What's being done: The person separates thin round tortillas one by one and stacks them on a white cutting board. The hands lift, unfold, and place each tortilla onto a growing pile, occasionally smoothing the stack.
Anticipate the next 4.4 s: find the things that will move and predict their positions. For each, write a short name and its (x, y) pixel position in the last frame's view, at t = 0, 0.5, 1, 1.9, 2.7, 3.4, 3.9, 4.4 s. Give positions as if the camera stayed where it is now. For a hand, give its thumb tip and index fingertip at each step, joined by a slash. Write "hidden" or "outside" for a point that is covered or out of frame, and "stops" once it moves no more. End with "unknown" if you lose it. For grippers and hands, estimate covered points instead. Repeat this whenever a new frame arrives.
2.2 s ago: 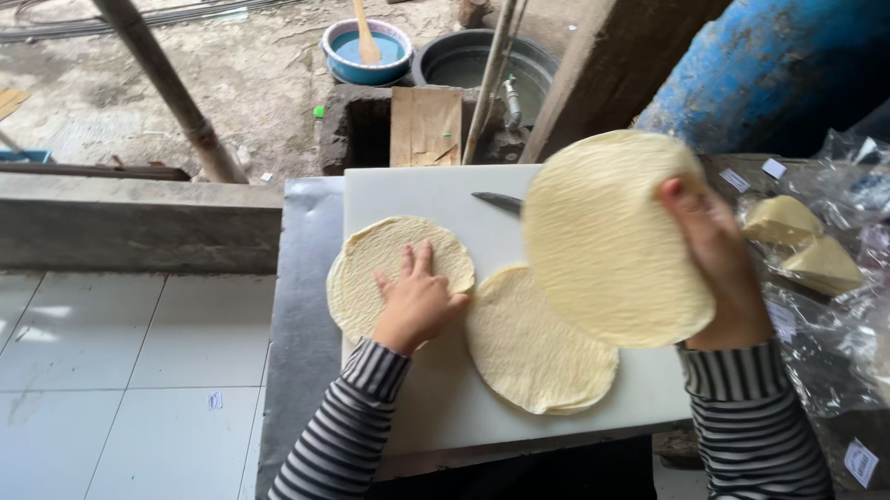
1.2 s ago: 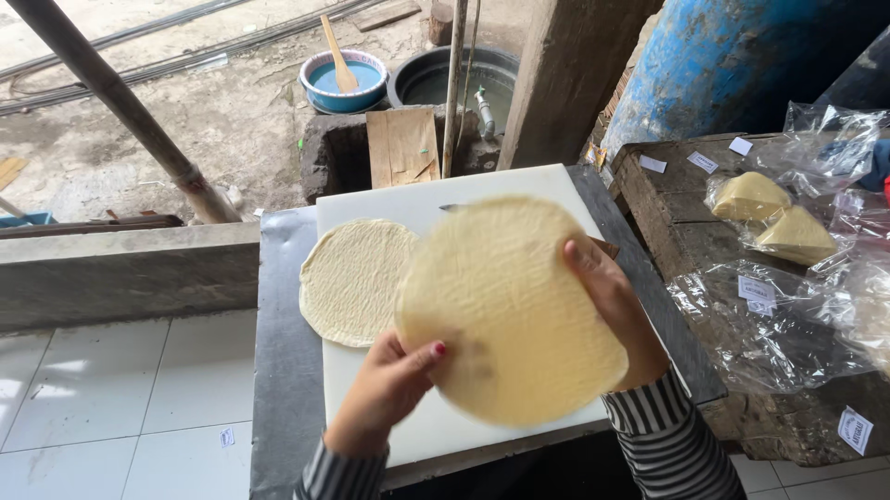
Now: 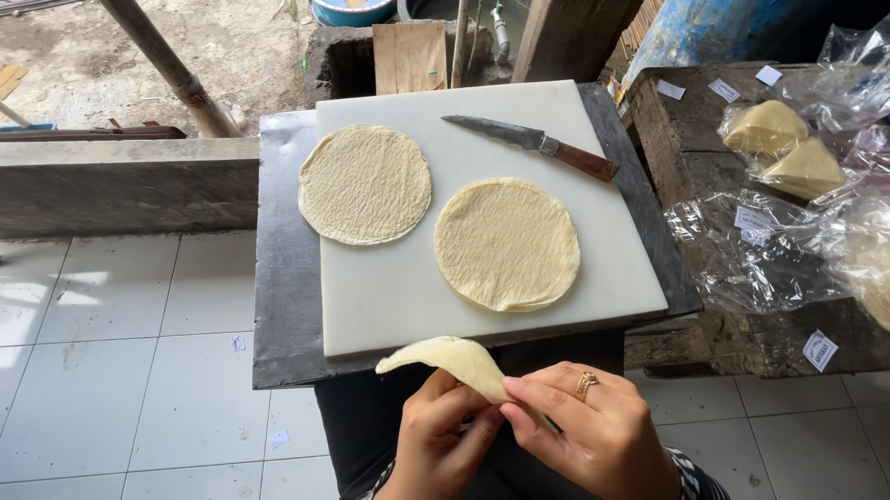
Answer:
thin round tortilla: (452, 364) (490, 374) (488, 376) (503, 388) (527, 352) (600, 306) (681, 210) (527, 238)
thin round tortilla: hidden hidden hidden hidden (453, 350) (342, 307) (370, 244) (383, 228)
left hand: (500, 408)/(503, 392) (494, 413)/(488, 408) (502, 399)/(491, 386) (467, 379)/(458, 380) (416, 350)/(436, 338) (232, 329)/(244, 291) (377, 223)/(362, 203) (454, 211)/(467, 239)
right hand: (511, 404)/(515, 379) (520, 370)/(521, 365) (515, 376)/(521, 368) (558, 341)/(550, 349) (578, 320)/(561, 321) (676, 290)/(641, 270) (707, 175)/(699, 181) (459, 251)/(471, 236)

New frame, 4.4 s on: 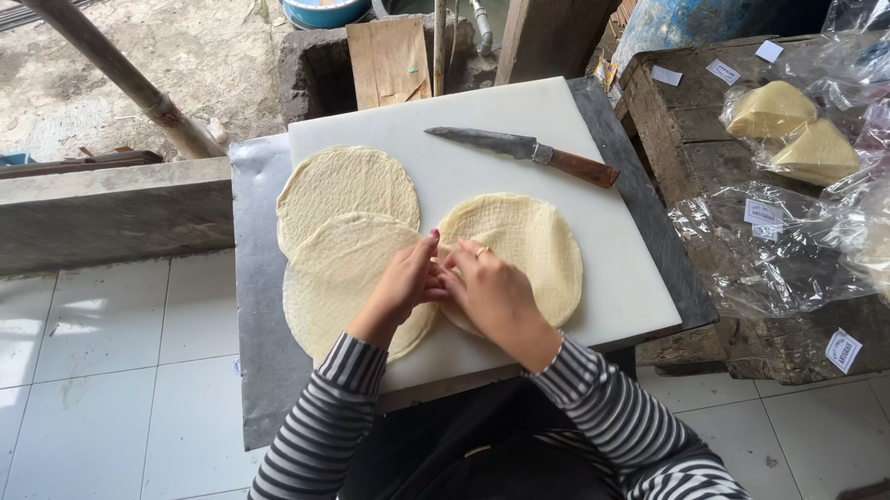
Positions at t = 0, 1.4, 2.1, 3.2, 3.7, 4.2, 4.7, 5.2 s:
thin round tortilla: (515, 257) (500, 268) (429, 357) (508, 264) (506, 263) (502, 262) (502, 268) (492, 274)
left hand: (435, 233)/(453, 260) (451, 235)/(445, 232) (411, 304)/(414, 294) (448, 247)/(448, 229) (442, 246)/(439, 225) (448, 251)/(434, 226) (476, 287)/(479, 235) (436, 329)/(412, 310)
right hand: (443, 277)/(455, 259) (573, 242)/(582, 241) (481, 297)/(497, 243) (551, 233)/(559, 229) (560, 242)/(569, 233) (507, 276)/(517, 221) (479, 299)/(487, 234) (490, 280)/(497, 239)

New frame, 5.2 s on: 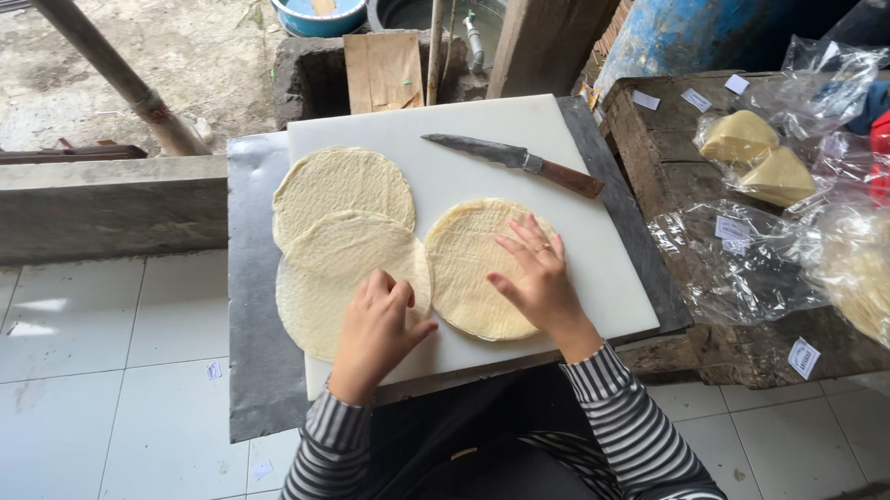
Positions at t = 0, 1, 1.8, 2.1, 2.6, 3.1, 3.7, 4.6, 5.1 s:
thin round tortilla: (350, 285) (352, 315) (392, 347) (435, 369) (474, 397) (461, 391) (415, 399) (265, 374) (339, 337)
thin round tortilla: hidden hidden hidden hidden hidden hidden (519, 362) (703, 259) (517, 255)
left hand: (431, 324)/(408, 305) (420, 348)/(407, 348) (438, 394)/(430, 367) (428, 386)/(427, 402) (458, 408)/(442, 366) (461, 396)/(463, 387) (342, 374)/(364, 363) (214, 378)/(220, 351) (389, 320)/(367, 300)
right hand: (486, 278)/(493, 240) (422, 328)/(418, 327) (437, 389)/(438, 355) (491, 342)/(489, 346) (486, 369)/(490, 361) (510, 382)/(494, 350) (573, 327)/(560, 327) (729, 220)/(713, 214) (477, 278)/(487, 255)

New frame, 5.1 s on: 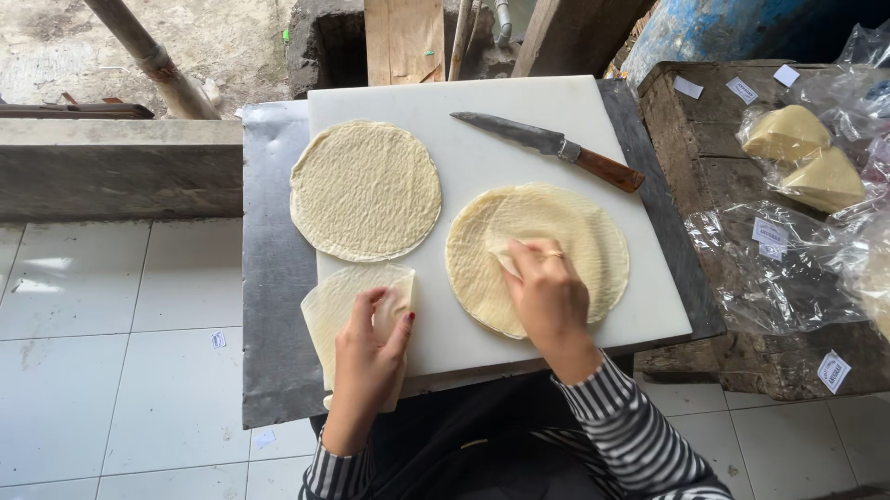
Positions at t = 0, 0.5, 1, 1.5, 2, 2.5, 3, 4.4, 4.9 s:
thin round tortilla: (356, 328) (370, 316) (370, 316) (370, 316) (370, 316) (370, 316) (367, 326) (562, 269) (522, 261)
thin round tortilla: (545, 250) (525, 250) (525, 253) (526, 255) (519, 260) (519, 260) (519, 260) (519, 260) hidden
left hand: (409, 313)/(386, 290) (469, 230)/(453, 226) (459, 242)/(453, 229) (461, 245)/(449, 224) (476, 241)/(467, 219) (479, 254)/(483, 208) (401, 392)/(394, 350) (469, 236)/(472, 232) (462, 223)/(452, 201)
right hand: (501, 272)/(512, 248) (472, 278)/(480, 265) (500, 317)/(496, 306) (502, 326)/(494, 311) (513, 296)/(519, 284) (502, 312)/(517, 231) (415, 328)/(425, 331) (641, 216)/(628, 214) (567, 218)/(574, 216)

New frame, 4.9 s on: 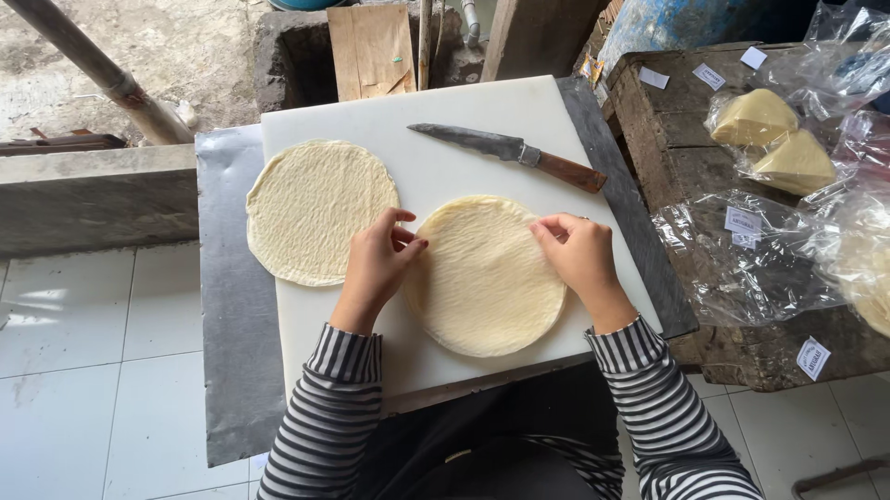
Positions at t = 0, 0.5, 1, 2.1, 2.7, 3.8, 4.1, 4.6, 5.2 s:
small stack of tortillas: (321, 211) (321, 211) (321, 211) (305, 258) (344, 359) (357, 366) (360, 364) (367, 374) (371, 397)
left hand: (425, 240)/(414, 218) (426, 248)/(408, 222) (388, 234)/(363, 213) (290, 287)/(298, 288) (400, 420)/(387, 418) (399, 405)/(387, 409) (400, 403)/(405, 399) (377, 391)/(376, 375) (409, 397)/(404, 393)
right hand: (533, 226)/(541, 223) (535, 232)/(547, 221) (538, 243)/(557, 214) (415, 333)/(404, 313) (409, 394)/(406, 399) (430, 388)/(437, 377) (416, 382)/(432, 379) (429, 379)/(428, 361) (431, 388)/(443, 378)

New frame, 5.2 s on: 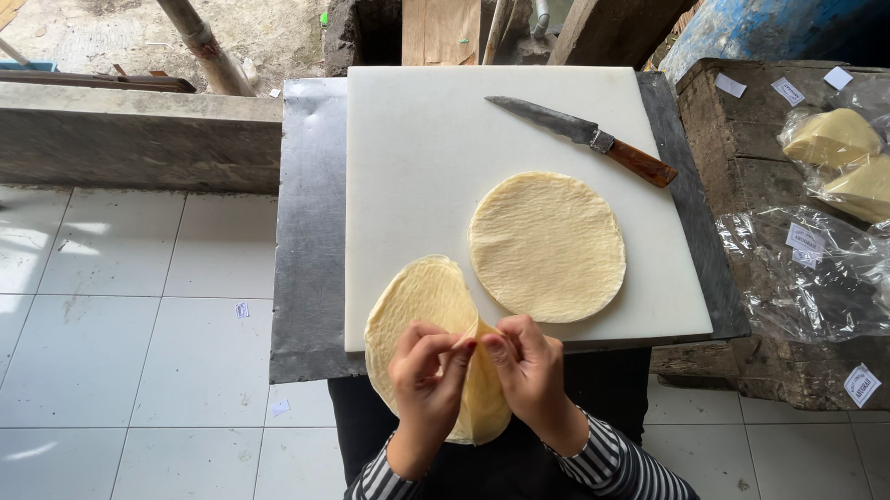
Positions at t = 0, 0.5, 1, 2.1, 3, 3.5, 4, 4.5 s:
small stack of tortillas: (431, 340) (441, 359) (504, 355) (550, 359) (555, 298) (369, 294) (363, 302) (363, 302)
thin round tortilla: hidden (456, 341) (448, 350) (447, 352) (195, 403) (147, 403) (482, 292) (542, 250)
left hand: (470, 344)/(465, 339) (455, 356)/(446, 339) (411, 346)/(406, 343) (401, 343)/(411, 343) (104, 406)/(126, 388) (33, 424)/(70, 370) (423, 306)/(441, 261) (484, 223)/(472, 205)
right hand: (489, 340)/(498, 335) (471, 336)/(481, 309) (544, 318)/(541, 330) (605, 337)/(595, 325) (635, 242)/(626, 237) (427, 254)/(434, 225) (500, 323)/(536, 274) (577, 221)/(597, 198)

